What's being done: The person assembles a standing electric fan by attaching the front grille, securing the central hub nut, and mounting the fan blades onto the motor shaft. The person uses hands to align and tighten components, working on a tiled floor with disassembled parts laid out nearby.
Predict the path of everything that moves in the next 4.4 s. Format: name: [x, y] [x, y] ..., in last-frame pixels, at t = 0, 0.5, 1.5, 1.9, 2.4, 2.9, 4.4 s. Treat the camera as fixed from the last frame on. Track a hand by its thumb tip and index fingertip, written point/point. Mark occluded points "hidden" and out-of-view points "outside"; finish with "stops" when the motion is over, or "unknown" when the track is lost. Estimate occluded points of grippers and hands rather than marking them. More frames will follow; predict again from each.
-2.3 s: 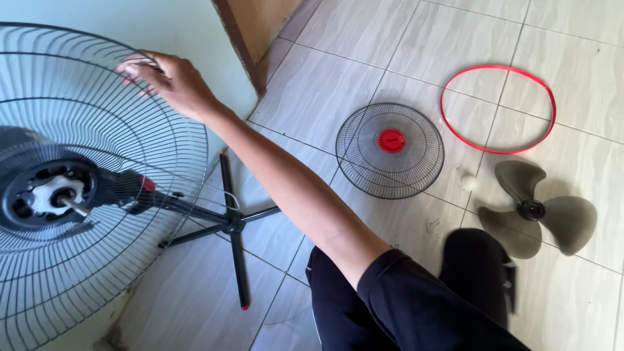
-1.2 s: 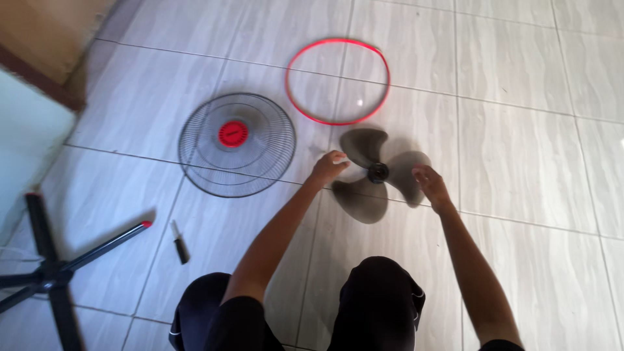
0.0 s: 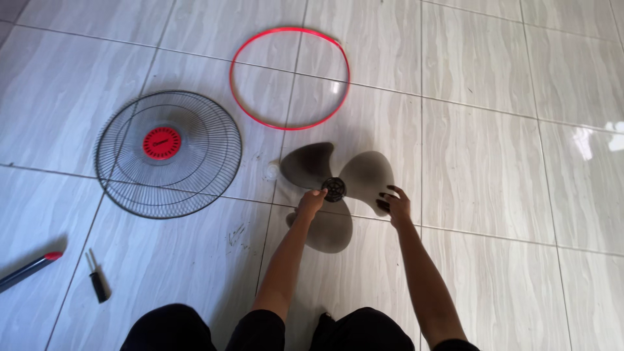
gray three-blade fan propeller: [333, 189] [291, 183] outside hidden hidden hidden hidden
left hand: [327, 187]/[321, 191] [286, 182]/[282, 182] outside unknown
right hand: [385, 195]/[388, 185] [363, 179]/[363, 165] outside unknown

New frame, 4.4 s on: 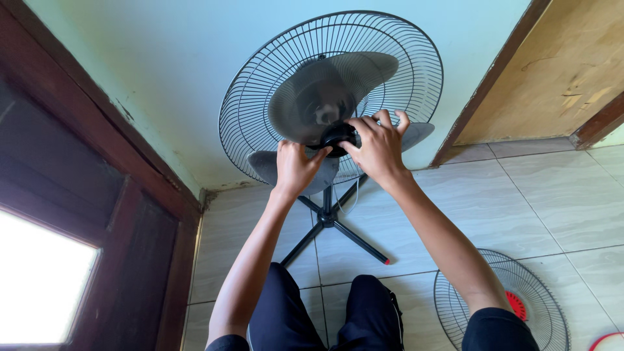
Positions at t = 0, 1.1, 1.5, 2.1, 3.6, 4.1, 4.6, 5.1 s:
left hand: [328, 149]/[318, 142] [331, 154]/[318, 147] [330, 154]/[318, 146] [331, 152]/[319, 143] [329, 147]/[329, 109] [327, 146]/[327, 116] [244, 126]/[214, 122] [235, 120]/[235, 110]

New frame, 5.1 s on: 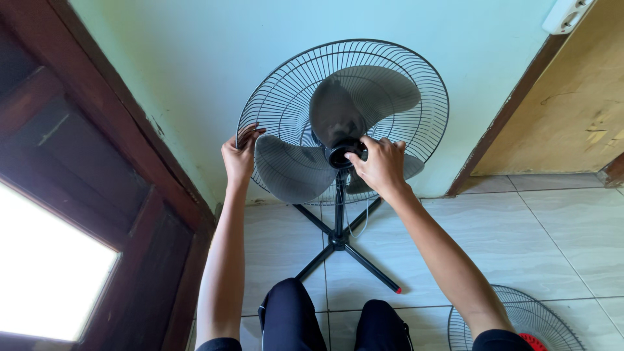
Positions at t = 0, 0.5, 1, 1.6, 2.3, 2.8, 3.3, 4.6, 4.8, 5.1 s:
left hand: [255, 133]/[256, 124] [255, 135]/[258, 127] [251, 136]/[256, 126] [251, 136]/[255, 127] [251, 133]/[255, 122] [250, 133]/[255, 122] [252, 133]/[257, 123] [246, 135]/[247, 122] [249, 137]/[247, 123] [252, 153]/[252, 149]
right hand: [347, 155]/[362, 142] [347, 154]/[363, 142] [351, 157]/[362, 150] [350, 153]/[362, 150] [346, 155]/[358, 151] [349, 155]/[365, 153] [343, 148]/[333, 141] [353, 145]/[337, 134] stops

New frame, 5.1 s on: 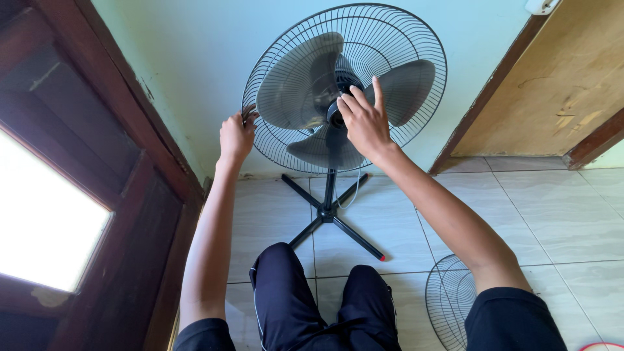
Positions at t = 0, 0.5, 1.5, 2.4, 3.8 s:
gray three-blade fan propeller: [340, 113] [350, 125] stops
left hand: [252, 115]/[251, 111] [264, 151]/[250, 141] [463, 310]/[469, 307] outside outside
right hand: [351, 112]/[340, 99] [355, 144]/[352, 126] outside outside outside

